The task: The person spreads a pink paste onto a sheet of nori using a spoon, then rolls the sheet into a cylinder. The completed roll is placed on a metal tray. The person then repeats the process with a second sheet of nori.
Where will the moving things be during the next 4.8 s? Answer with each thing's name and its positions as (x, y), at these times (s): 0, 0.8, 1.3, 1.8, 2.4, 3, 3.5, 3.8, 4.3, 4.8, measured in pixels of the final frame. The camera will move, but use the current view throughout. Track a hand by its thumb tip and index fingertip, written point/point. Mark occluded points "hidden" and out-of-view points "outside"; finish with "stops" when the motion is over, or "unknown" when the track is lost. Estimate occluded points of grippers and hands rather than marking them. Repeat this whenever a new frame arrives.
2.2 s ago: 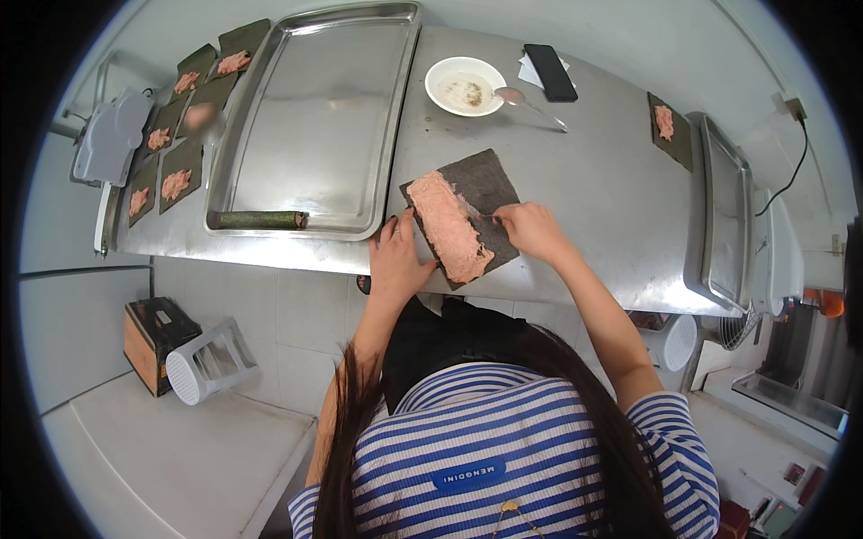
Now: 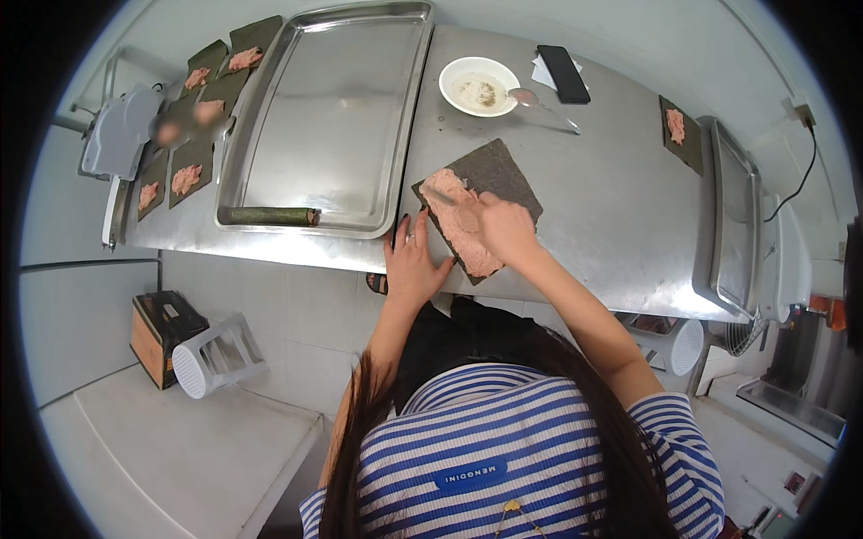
metal spoon: (448, 201) (480, 207) (442, 183) (436, 166) (444, 186) (469, 190) (453, 162) (445, 189) (462, 177) (455, 197)
right hand: (479, 214)/(473, 196) (515, 204)/(499, 199) (475, 174)/(463, 169) (470, 168)/(470, 165) (482, 189)/(480, 187) (505, 194)/(495, 188) (488, 175)/(484, 168) (467, 212)/(472, 206) (492, 190)/(485, 186) (489, 189)/(483, 190)

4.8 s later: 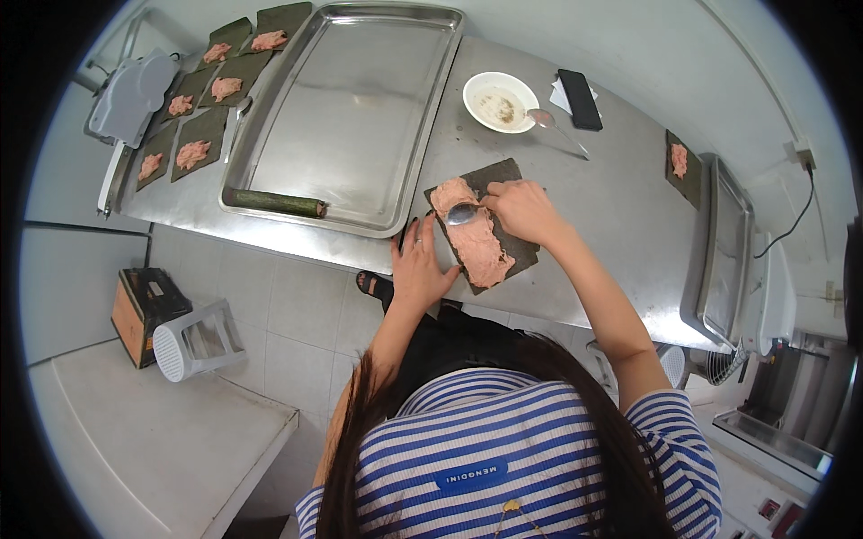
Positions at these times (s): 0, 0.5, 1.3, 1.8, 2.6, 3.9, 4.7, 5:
metal spoon: (465, 212) (455, 180) (448, 173) (450, 191) (462, 201) (455, 205) (482, 237) (491, 280)
right hand: (499, 208)/(493, 208) (485, 193)/(486, 189) (480, 182)/(483, 181) (477, 194)/(471, 195) (492, 205)/(494, 205) (486, 214)/(487, 215) (511, 253)/(511, 254) (524, 277)/(522, 277)

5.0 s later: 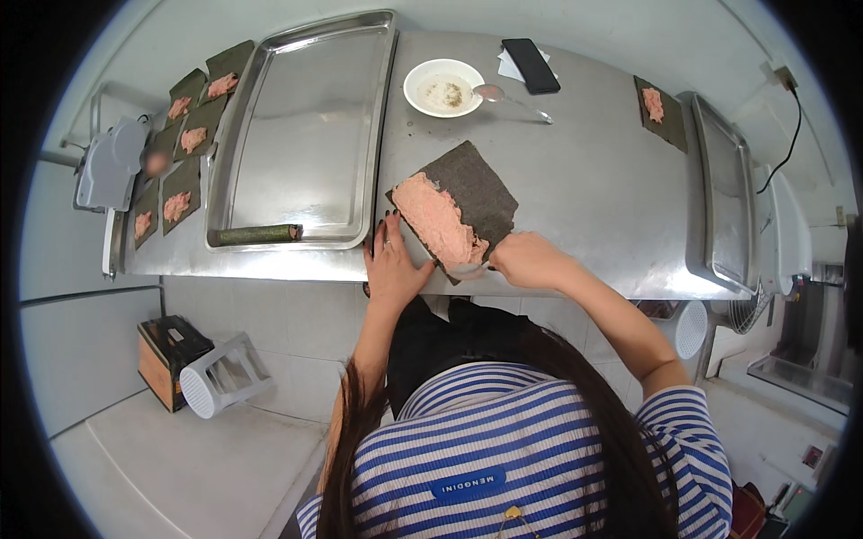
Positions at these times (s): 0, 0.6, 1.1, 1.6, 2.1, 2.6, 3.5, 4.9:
metal spoon: (471, 268) (478, 266) (469, 253) (479, 262) (476, 230) (476, 277) (488, 256) (458, 228)
right hand: (504, 259)/(502, 259) (511, 272)/(506, 270) (501, 262)/(498, 260) (507, 261)/(507, 259) (508, 238)/(507, 234) (501, 296)/(509, 280) (521, 254)/(519, 251) (496, 227)/(493, 227)

